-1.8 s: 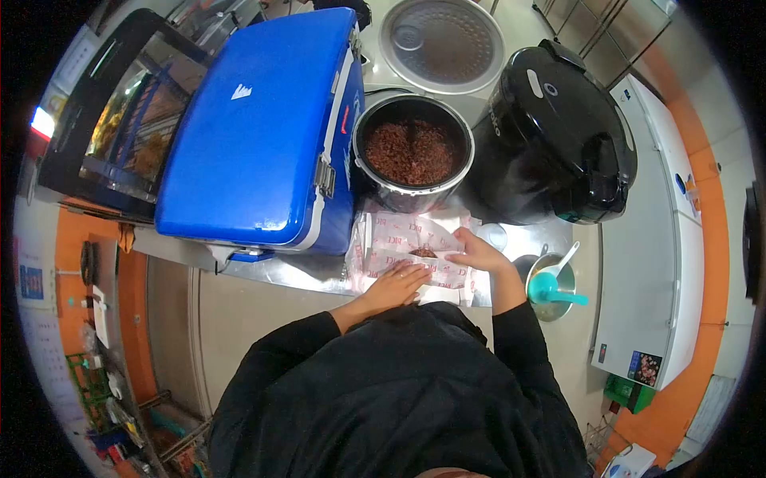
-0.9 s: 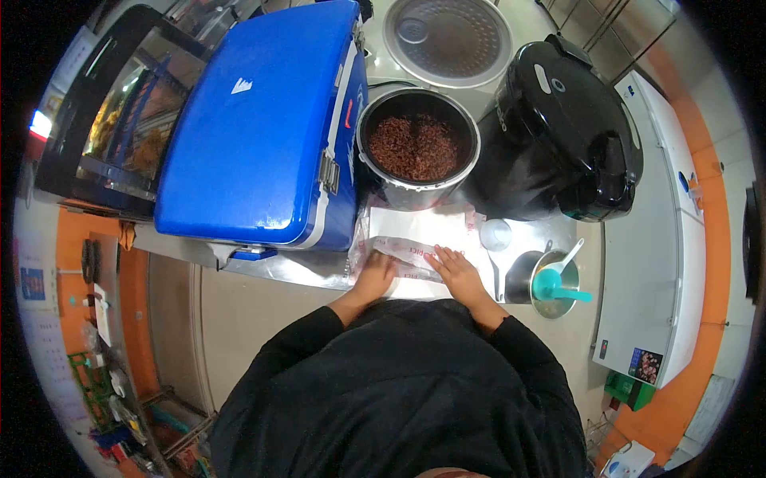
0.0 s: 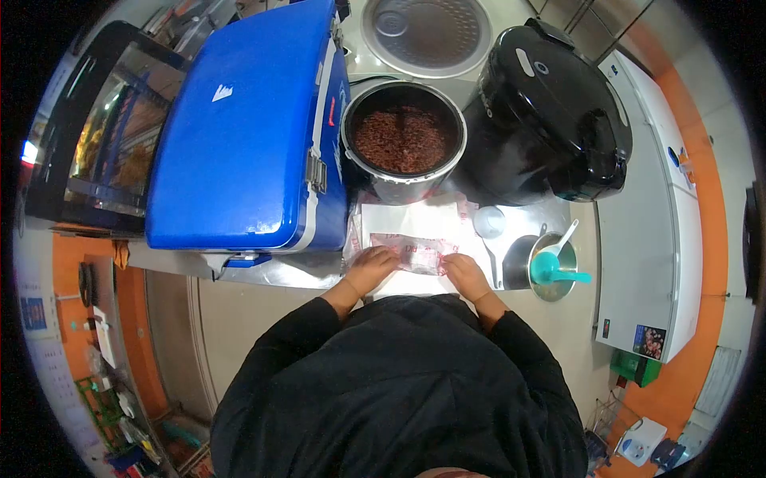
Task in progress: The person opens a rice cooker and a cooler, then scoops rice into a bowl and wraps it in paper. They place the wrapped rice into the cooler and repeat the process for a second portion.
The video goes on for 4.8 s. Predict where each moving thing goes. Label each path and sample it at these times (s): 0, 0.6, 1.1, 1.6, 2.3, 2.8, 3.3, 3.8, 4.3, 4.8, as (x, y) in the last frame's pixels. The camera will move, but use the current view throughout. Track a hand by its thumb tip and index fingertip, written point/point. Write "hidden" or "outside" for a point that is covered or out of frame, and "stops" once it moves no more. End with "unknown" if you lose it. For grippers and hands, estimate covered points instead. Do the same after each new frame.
rice portion in printed wrapping paper: (419, 257) (419, 251) (419, 254) (410, 245) (409, 242) (427, 243) (451, 255) (448, 251) (318, 102) (280, 107)
blue cooler lid with white underside: (239, 128) (239, 128) (239, 128) (239, 128) (239, 128) (239, 128) (239, 128) (241, 120) (137, 139) (102, 137)
left hand: (394, 270)/(397, 261) (399, 246)/(397, 236) (391, 263)/(397, 255) (394, 271)/(393, 264) (392, 277)/(394, 264) (404, 252)/(415, 242) (444, 270)/(439, 245) (339, 194)/(327, 172) (49, 126)/(69, 111) unknown
right hand: (447, 272)/(444, 265) (446, 247)/(444, 233) (440, 265)/(442, 258) (419, 251)/(426, 238) (402, 244)/(422, 231) (418, 247)/(432, 225) (460, 231)/(448, 239) (463, 228)/(439, 230) (320, 62)/(296, 75) (271, 90)/(270, 100)

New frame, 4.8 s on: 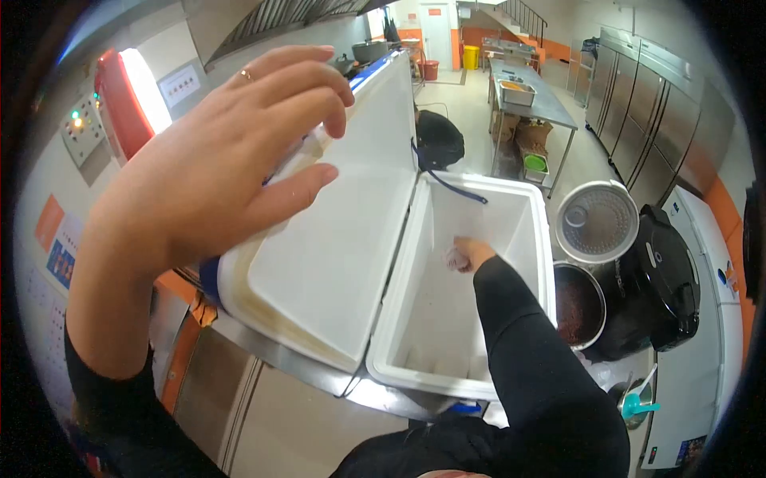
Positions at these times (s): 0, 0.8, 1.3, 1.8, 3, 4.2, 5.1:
rice portion in printed wrapping paper: (458, 258) (438, 255) stops
blue cooler lid with white underside: (329, 221) (325, 230) (328, 219) (401, 219) stops
small pale blue bowl: hidden hidden hidden hidden (608, 374) (545, 389) (547, 392)
white plastic rice paddle: (603, 395) (603, 395) (603, 395) (603, 395) hidden (625, 322) (558, 303)
left hand: (315, 168)/(314, 136) (309, 152)/(305, 128) (333, 172)/(329, 124) (540, 323)/(538, 226) (502, 406)/(494, 398) (541, 374)/(552, 378) (543, 374)/(551, 380)
right hand: (455, 240)/(451, 248) (431, 263)/(441, 247) (474, 241)/(467, 234) (605, 382)/(614, 355) (602, 378)/(622, 365) (627, 346)/(632, 327) (563, 302)/(559, 301)

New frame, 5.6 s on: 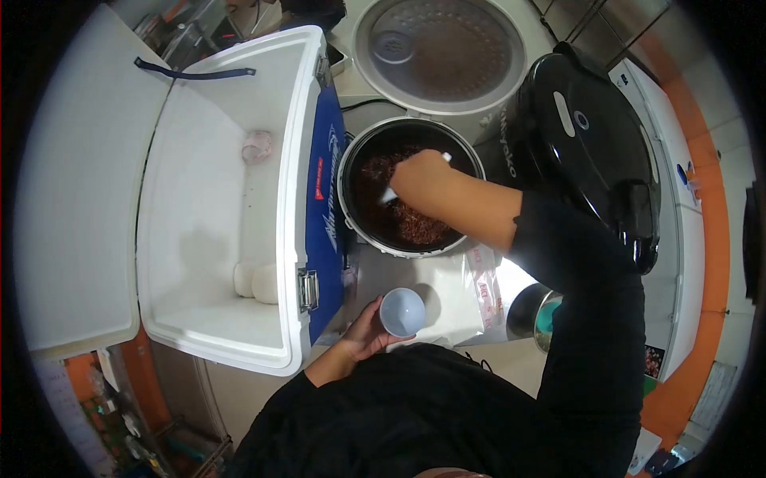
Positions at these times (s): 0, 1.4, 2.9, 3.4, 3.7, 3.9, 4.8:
small pale blue bowl: (402, 312) (395, 315) (384, 283) (372, 291) (387, 292) (382, 256) (406, 267)
white plastic rice paddle: (391, 194) (394, 156) (409, 207) (402, 206) (406, 190) (424, 176) (440, 167)
left hand: (380, 295)/(404, 296) (371, 299)/(397, 300) (349, 274)/(386, 271) (336, 284)/(369, 275) (348, 291)/(382, 274) (345, 259)/(373, 241) (368, 262)/(409, 245)
right hand: (410, 195)/(411, 193) (419, 170)/(420, 168) (421, 195)/(417, 195) (406, 198)/(408, 196) (412, 181)/(414, 181) (437, 165)/(437, 166) (468, 157)/(467, 156)

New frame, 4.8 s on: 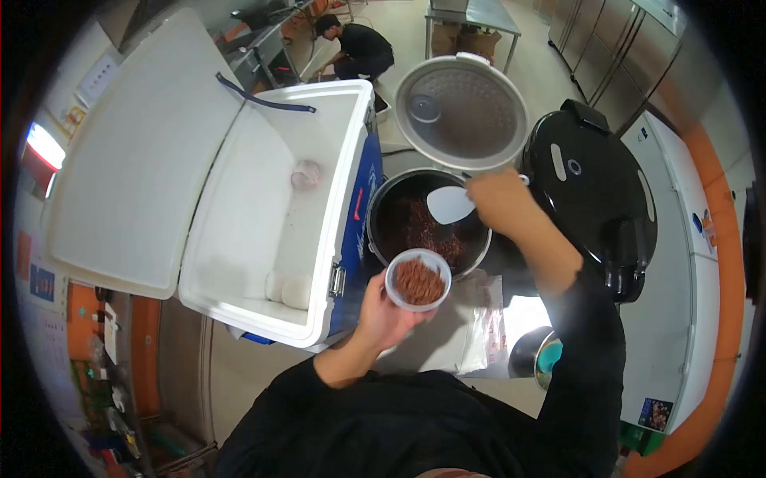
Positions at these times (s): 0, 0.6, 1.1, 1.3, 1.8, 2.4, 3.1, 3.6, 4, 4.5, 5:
small pale blue bowl: (418, 280) (406, 315) (402, 309) (396, 309) (400, 282) (435, 237) (401, 321) (400, 305) (399, 306) (397, 307) (425, 240)
white plastic rice paddle: (452, 203) (435, 235) (423, 249) (416, 242) (440, 215) (456, 217) (426, 218) (411, 232) (413, 239) (425, 219) (459, 211)
left hand: (388, 271)/(422, 263) (381, 303)/(404, 301) (376, 296)/(400, 293) (371, 299)/(394, 295) (366, 278)/(398, 267) (402, 229)/(432, 218) (376, 308)/(402, 305) (372, 295)/(398, 292) (372, 295)/(399, 292) (363, 299)/(394, 292) (398, 234)/(425, 223)
right hand: (476, 197)/(475, 197) (440, 215)/(441, 218) (434, 237)/(431, 239) (429, 230)/(426, 231) (462, 205)/(461, 209) (487, 254)/(490, 246) (442, 214)/(441, 214) (424, 222)/(425, 221) (420, 230)/(423, 229) (441, 215)/(442, 216) (483, 221)/(484, 217)

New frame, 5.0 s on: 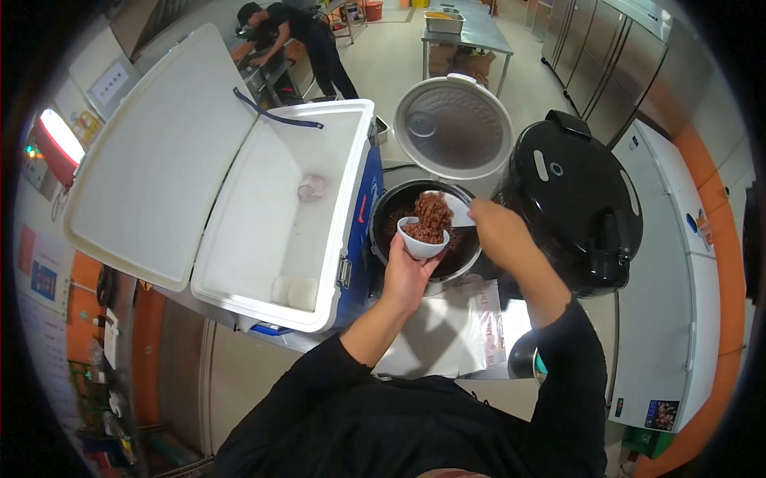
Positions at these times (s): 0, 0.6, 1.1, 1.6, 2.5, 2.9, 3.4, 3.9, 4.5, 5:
small pale blue bowl: (423, 238) (427, 237) (414, 246) (396, 320) stops
white plastic rice paddle: (452, 210) (471, 203) (439, 224) (424, 219) (405, 232) (418, 239) (410, 252) (408, 231) (412, 246) (431, 228)
left hand: (399, 232)/(422, 223) (400, 230)/(426, 219) (387, 240)/(416, 229) (373, 307)/(397, 305) (380, 305)/(401, 307) stops
right hand: (474, 218)/(475, 216) (497, 221)/(500, 226) (465, 218)/(468, 230) (440, 214)/(440, 215) (415, 230)/(422, 232) (425, 225)/(429, 226) (423, 242)/(419, 242) (418, 225)/(420, 225) (416, 234)/(421, 233) (433, 215)/(435, 215)

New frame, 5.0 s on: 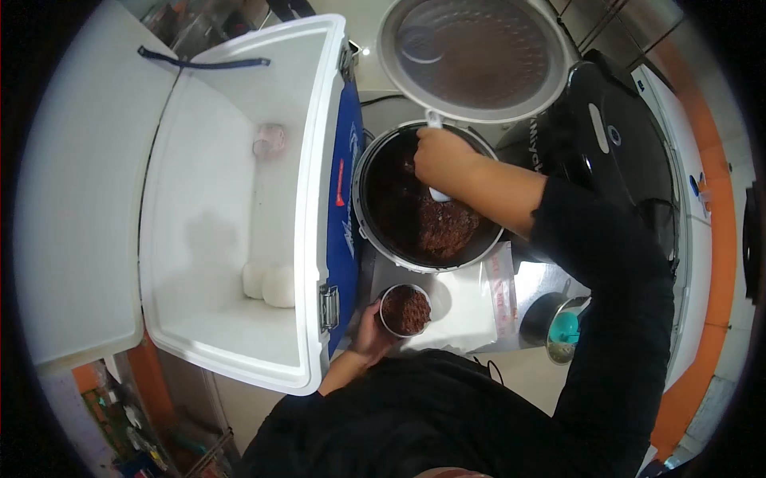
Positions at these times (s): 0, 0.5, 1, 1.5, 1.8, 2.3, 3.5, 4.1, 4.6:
small pale blue bowl: (406, 311) (403, 308) (399, 304) (400, 305) (405, 302) (406, 299) (450, 223) (457, 244) (428, 256)
white plastic rice paddle: (438, 192) (452, 184) (439, 231) (421, 220) (413, 199) (407, 214) (471, 217) (472, 239) (471, 211)
left hand: (379, 299)/(405, 292) (378, 296)/(404, 289) (370, 294)/(397, 288) (372, 295)/(397, 288) (376, 290)/(402, 283) (375, 288)/(402, 284) (420, 211)/(451, 193) (420, 239)/(451, 208) (386, 262)/(428, 233)
right hand: (441, 175)/(443, 174) (459, 193)/(459, 193) (440, 213)/(440, 213) (430, 201)/(429, 199) (430, 199)/(427, 196) (414, 205)/(420, 204) (495, 265)/(500, 255) (510, 240)/(518, 246) (512, 210)/(508, 220)

